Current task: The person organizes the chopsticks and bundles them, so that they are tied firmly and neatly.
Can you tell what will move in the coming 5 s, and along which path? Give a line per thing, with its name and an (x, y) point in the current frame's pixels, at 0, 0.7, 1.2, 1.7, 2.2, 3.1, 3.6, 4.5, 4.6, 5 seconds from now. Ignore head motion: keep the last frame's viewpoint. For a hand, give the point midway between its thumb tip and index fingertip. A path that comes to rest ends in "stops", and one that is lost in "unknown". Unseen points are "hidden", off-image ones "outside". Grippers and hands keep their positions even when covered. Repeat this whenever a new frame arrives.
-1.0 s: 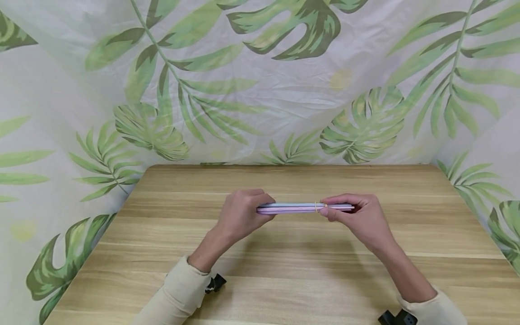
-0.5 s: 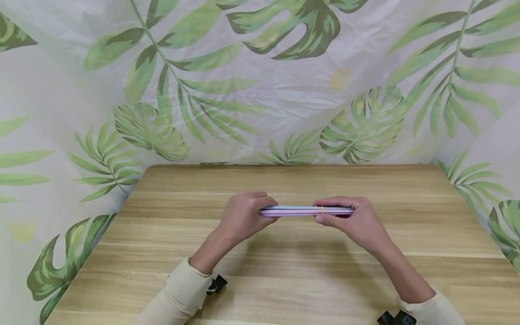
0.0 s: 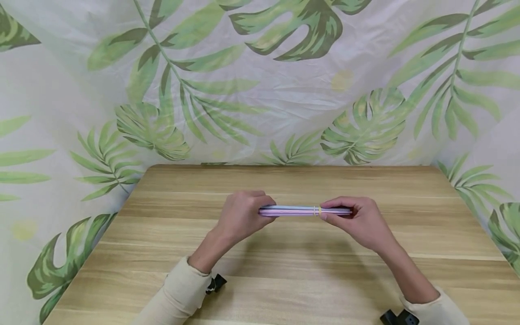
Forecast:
bundle of pastel chopsticks: (304, 211) (304, 217) (303, 217) (301, 222) (302, 218) (299, 223) (298, 223) stops
yellow rubber band: (317, 211) (318, 217) (315, 217) (315, 222) (313, 218) (314, 223) (313, 223) (309, 224) stops
left hand: (265, 211) (269, 216) (268, 216) (271, 219) (271, 220) (275, 225) stops
right hand: (310, 212) (303, 217) (307, 218) (302, 221) (307, 220) (302, 225) (301, 225) (299, 226) stops

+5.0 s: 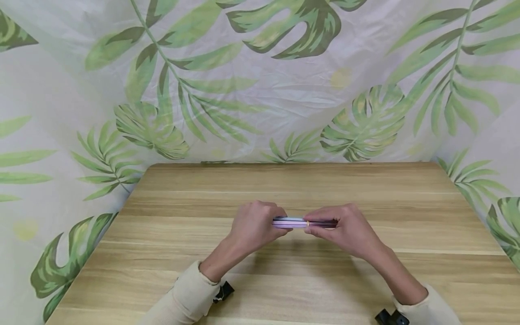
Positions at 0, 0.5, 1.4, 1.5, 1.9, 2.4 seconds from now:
bundle of pastel chopsticks: (294, 223) (299, 220) (306, 226) (304, 227) (301, 225) (299, 223)
left hand: (277, 224) (274, 223) (259, 224) (258, 226) (255, 223) (254, 221)
right hand: (295, 224) (304, 222) (317, 229) (318, 229) (318, 228) (316, 224)

